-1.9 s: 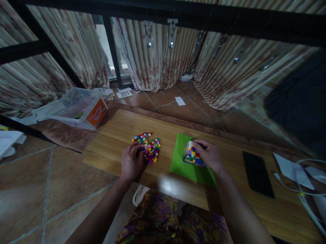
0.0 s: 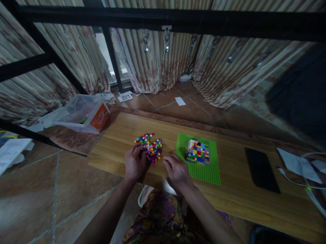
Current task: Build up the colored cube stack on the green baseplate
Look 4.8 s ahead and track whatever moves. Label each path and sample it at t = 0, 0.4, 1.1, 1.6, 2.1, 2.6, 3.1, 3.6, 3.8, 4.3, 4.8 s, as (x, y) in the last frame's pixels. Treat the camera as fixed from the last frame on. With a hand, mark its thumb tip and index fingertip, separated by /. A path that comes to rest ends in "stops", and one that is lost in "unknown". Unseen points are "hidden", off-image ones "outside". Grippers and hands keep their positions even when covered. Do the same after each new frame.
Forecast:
right hand: (166, 160)/(161, 160) (201, 146)/(199, 147) (194, 142)/(195, 142) (198, 142)/(196, 140) (194, 143)/(194, 141) (194, 143)/(193, 141) (199, 140)/(196, 138) (162, 153)/(158, 155) (160, 153)/(156, 154) (162, 154)/(160, 157) (189, 151)/(184, 149)

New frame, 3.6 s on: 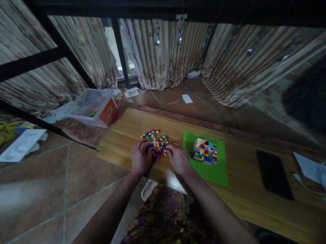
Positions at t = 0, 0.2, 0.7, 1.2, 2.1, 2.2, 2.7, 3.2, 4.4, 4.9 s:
right hand: (168, 150)/(164, 151) (166, 150)/(162, 151) (168, 151)/(166, 153) (197, 149)/(192, 147) (207, 142)/(203, 141) (210, 142)/(206, 140) (206, 139)/(202, 140) (208, 139)/(203, 140) (190, 155)/(187, 154) (205, 144)/(202, 142)

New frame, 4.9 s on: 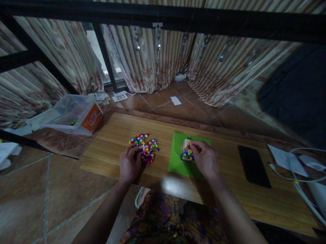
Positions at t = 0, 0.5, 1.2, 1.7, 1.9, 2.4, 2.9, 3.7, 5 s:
small dark cube: hidden hidden hidden hidden hidden hidden (181, 153) (192, 142) hidden
right hand: (192, 145)/(189, 144) (192, 145)/(190, 143) (190, 141)/(190, 141) (191, 141)/(191, 140) (179, 149)/(175, 147) (159, 150)/(156, 152) (183, 154)/(179, 153) (192, 144)/(191, 143) (154, 165)/(150, 164)

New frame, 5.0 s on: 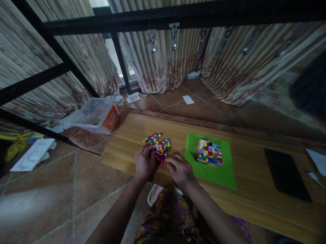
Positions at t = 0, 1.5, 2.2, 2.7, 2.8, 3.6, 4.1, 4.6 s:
small orange cube: (166, 161) (202, 147) (202, 145) (202, 145) hidden hidden hidden hidden
right hand: (168, 164)/(163, 163) (205, 146)/(202, 145) (204, 143)/(204, 140) (205, 143)/(206, 140) (206, 144)/(205, 140) (164, 157)/(162, 160) (207, 150)/(203, 150) (205, 146)/(205, 144)

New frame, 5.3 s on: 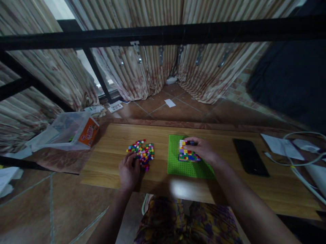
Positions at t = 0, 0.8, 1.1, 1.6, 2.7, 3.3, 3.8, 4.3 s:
small white cube: hidden hidden hidden (181, 155) (189, 145) (186, 141) hidden hidden
right hand: (184, 146)/(184, 141) (152, 160)/(149, 160) (153, 160)/(149, 161) (183, 156)/(178, 154) (191, 143)/(191, 141) (187, 143)/(186, 142) (176, 147)/(172, 145) (151, 149)/(150, 148)

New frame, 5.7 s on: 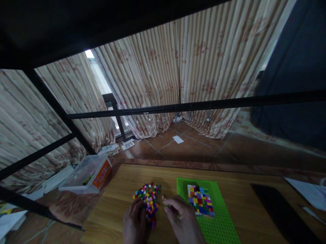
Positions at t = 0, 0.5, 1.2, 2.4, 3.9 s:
right hand: (167, 206)/(161, 208) (216, 215)/(210, 211) (205, 190)/(199, 186) (197, 186)/(195, 181) (168, 206)/(167, 207)

